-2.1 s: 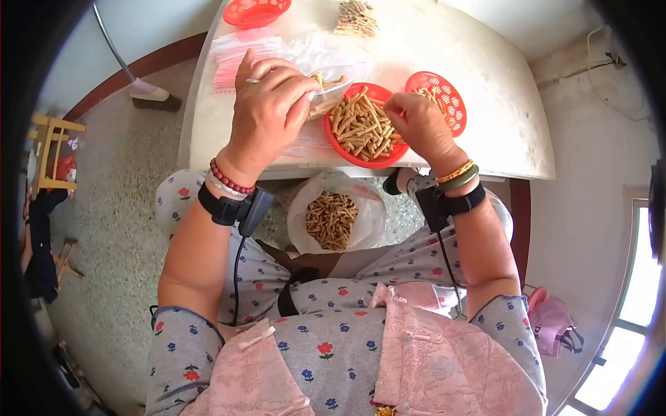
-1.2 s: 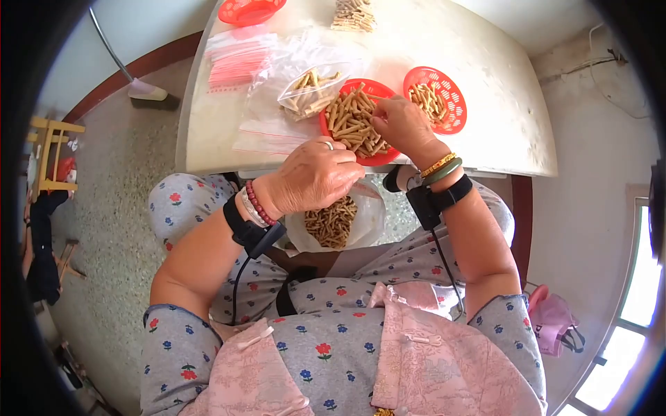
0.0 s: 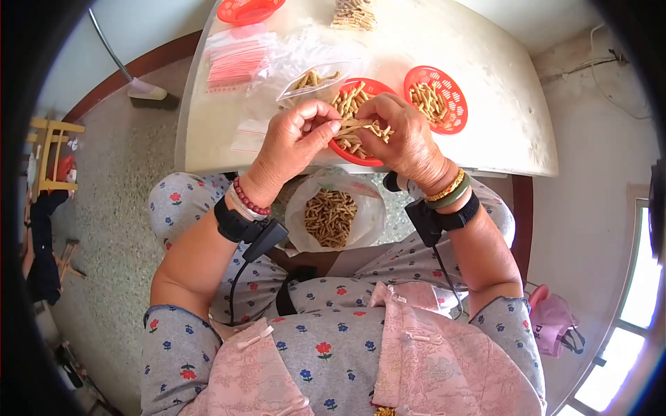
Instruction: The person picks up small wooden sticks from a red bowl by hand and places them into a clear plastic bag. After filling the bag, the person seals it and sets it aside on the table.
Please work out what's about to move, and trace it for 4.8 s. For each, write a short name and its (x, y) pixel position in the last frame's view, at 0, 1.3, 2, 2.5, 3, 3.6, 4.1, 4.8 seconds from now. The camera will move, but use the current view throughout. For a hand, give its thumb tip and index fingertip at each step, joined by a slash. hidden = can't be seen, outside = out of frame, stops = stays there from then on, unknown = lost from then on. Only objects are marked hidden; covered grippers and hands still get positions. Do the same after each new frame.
small wooden stick: (354, 124) (350, 126) (348, 118) (355, 80) (313, 81) hidden hidden hidden
left hand: (335, 125)/(337, 119) (340, 126)/(343, 110) (329, 116)/(330, 112) (289, 87)/(293, 78) (292, 101)/(296, 90) (301, 103)/(302, 98) (332, 158)/(345, 152) (334, 185)/(340, 182)
right hand: (360, 132)/(366, 118) (357, 137)/(361, 129) (360, 127)/(365, 117) (368, 88)/(375, 80) (322, 78)/(325, 71) (377, 72)/(375, 64) (403, 124)/(404, 119) (406, 137)/(407, 129)

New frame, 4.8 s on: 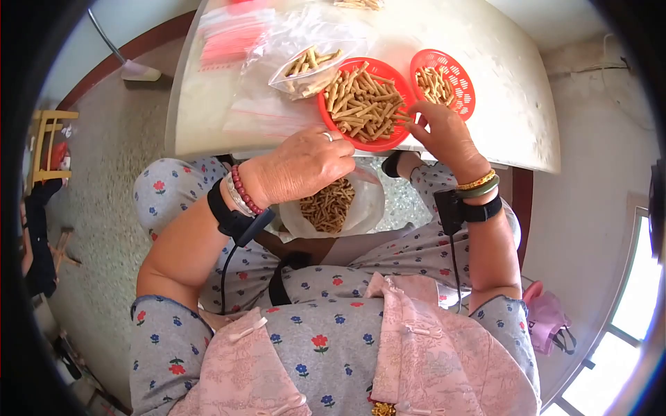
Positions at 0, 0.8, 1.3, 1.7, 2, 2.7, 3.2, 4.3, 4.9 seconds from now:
clear zip bag with sticks: (308, 71) (308, 71) (308, 71) (308, 71) (308, 71) hidden hidden (314, 68) (323, 67)
small wooden stick: hidden hidden hidden hidden (379, 97) (371, 92) (380, 97) (315, 55) hidden
left hand: (331, 171)/(338, 168) (337, 161)/(351, 157) (343, 123)/(353, 116) (339, 111)/(350, 97) (345, 107)/(357, 91) (358, 108)/(361, 105) (352, 103)/(359, 94) (297, 58)/(304, 49) (304, 71)/(305, 61)
right hand: (411, 121)/(412, 114) (399, 107)/(402, 102) (394, 97)/(393, 91) (388, 99)/(387, 92) (396, 94)/(393, 74) (376, 98)/(374, 78) (370, 108)/(374, 97) (349, 67)/(340, 49) (360, 66)/(358, 61)

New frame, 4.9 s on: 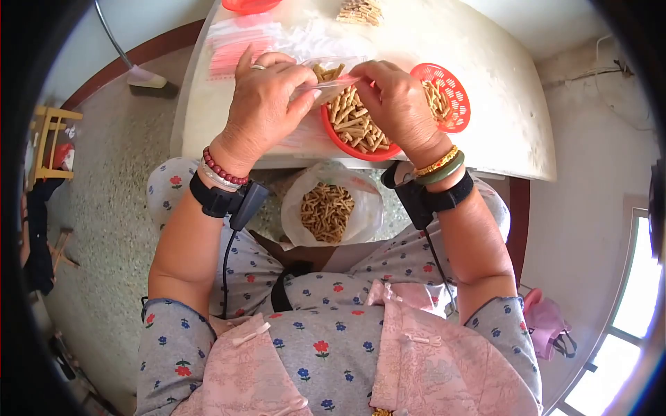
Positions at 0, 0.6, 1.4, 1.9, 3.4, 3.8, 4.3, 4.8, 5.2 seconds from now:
clear zip bag with sticks: (329, 82) (329, 75) (314, 75) (314, 75) (314, 75) (314, 75) (314, 75) (314, 75) (319, 83)
small wooden stick: hidden hidden hidden (355, 101) (377, 101) (372, 101) (354, 117) (355, 103) (321, 66)
left hand: (311, 86)/(313, 77) (316, 91)/(322, 84) (327, 112)/(351, 99) (338, 113)/(351, 94) (344, 113)/(348, 105) (342, 112)/(348, 100) (344, 116)/(347, 105) (336, 106)/(339, 97) (296, 68)/(298, 61)
right hand: (361, 82)/(359, 77) (378, 110)/(374, 105) (373, 101)/(376, 96) (370, 105)/(373, 98) (370, 106)/(375, 96) (370, 113)/(375, 102) (358, 125)/(362, 115) (361, 110)/(367, 100) (365, 94)/(361, 68)

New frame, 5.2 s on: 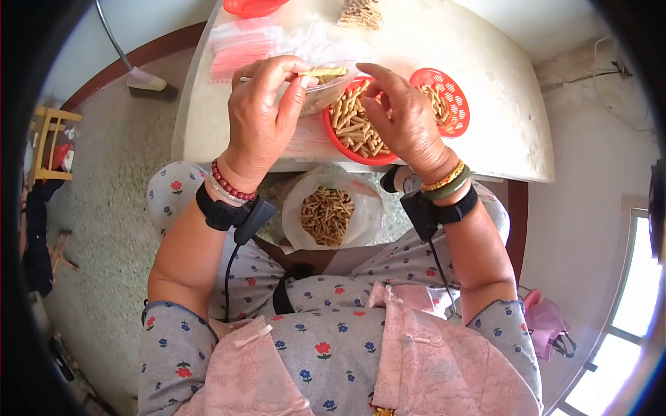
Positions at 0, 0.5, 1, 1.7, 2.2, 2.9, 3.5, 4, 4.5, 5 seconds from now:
small wooden stick: hidden hidden hidden hidden hidden hidden (377, 116) (371, 113) (356, 126) (353, 125)
left hand: (299, 73)/(301, 66) (308, 85)/(307, 82) (307, 99)/(320, 89) (319, 109)/(331, 107) (345, 147)/(359, 146) (342, 134)/(359, 116) (340, 130)/(356, 112) (346, 135)/(358, 118) (349, 129)/(354, 107) (348, 130)/(350, 114)
right hand: (367, 100)/(363, 73) (343, 101)/(341, 99) (361, 91)/(360, 85) (386, 126)/(385, 123) (386, 133)/(384, 128) (368, 123)/(376, 116) (369, 120)/(376, 112) (368, 119)/(378, 110) (361, 133)/(368, 122) (359, 136)/(364, 127)

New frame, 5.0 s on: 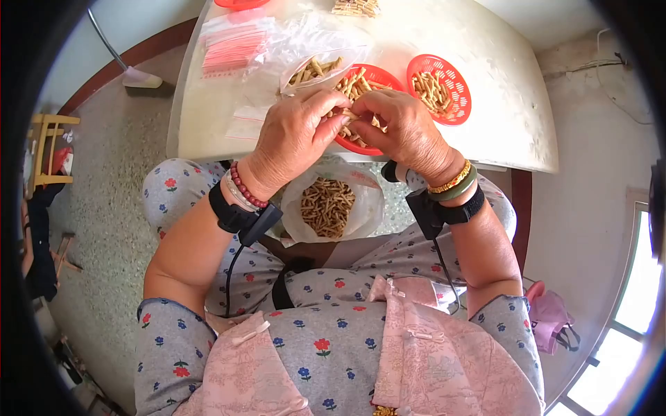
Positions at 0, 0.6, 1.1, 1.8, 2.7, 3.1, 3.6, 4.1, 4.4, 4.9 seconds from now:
small wooden stick: (349, 113) (347, 106) (350, 106) (376, 66) hidden hidden hidden hidden hidden hidden
left hand: (343, 118)/(345, 102) (338, 108)/(335, 97) (338, 110)/(335, 98) (318, 99)/(332, 72) (315, 105)/(332, 91) (332, 135)/(349, 130) (330, 125)/(346, 122) (339, 114)/(346, 99) (351, 114)/(348, 105) (348, 115)/(349, 111)
right hand: (355, 125)/(361, 115) (360, 118)/(363, 106) (362, 116)/(365, 104) (379, 76)/(386, 66) (384, 68)/(382, 63) (379, 107)/(375, 103) (378, 110)/(374, 107) (371, 114)/(376, 111) (369, 118)/(376, 113) (369, 115)/(367, 109)

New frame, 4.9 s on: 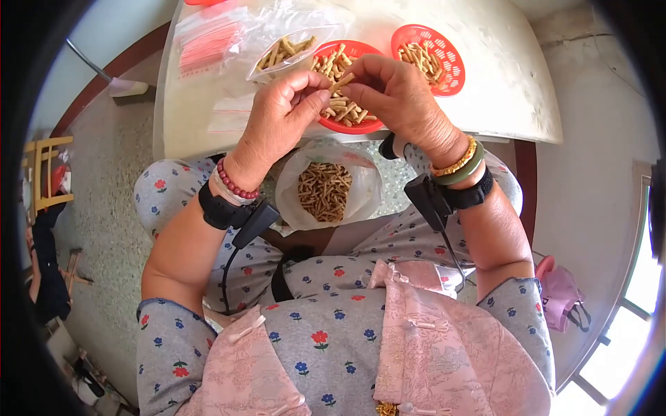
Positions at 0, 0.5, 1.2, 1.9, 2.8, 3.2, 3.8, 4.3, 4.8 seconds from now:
small wooden stick: (340, 83) (335, 84) (370, 67) hidden hidden hidden hidden hidden hidden
left hand: (326, 94)/(327, 90) (332, 101)/(334, 93) (351, 190)/(356, 198) (363, 388)/(359, 378) outside/(368, 410) outside/(366, 407) outside/(366, 409) outside/(365, 408) outside/(361, 404)
right hand: (348, 92)/(346, 86) (338, 93)/(340, 89) (362, 78)/(369, 73) (378, 72)/(382, 71) (415, 74)/(411, 74) (415, 74)/(411, 76) unknown

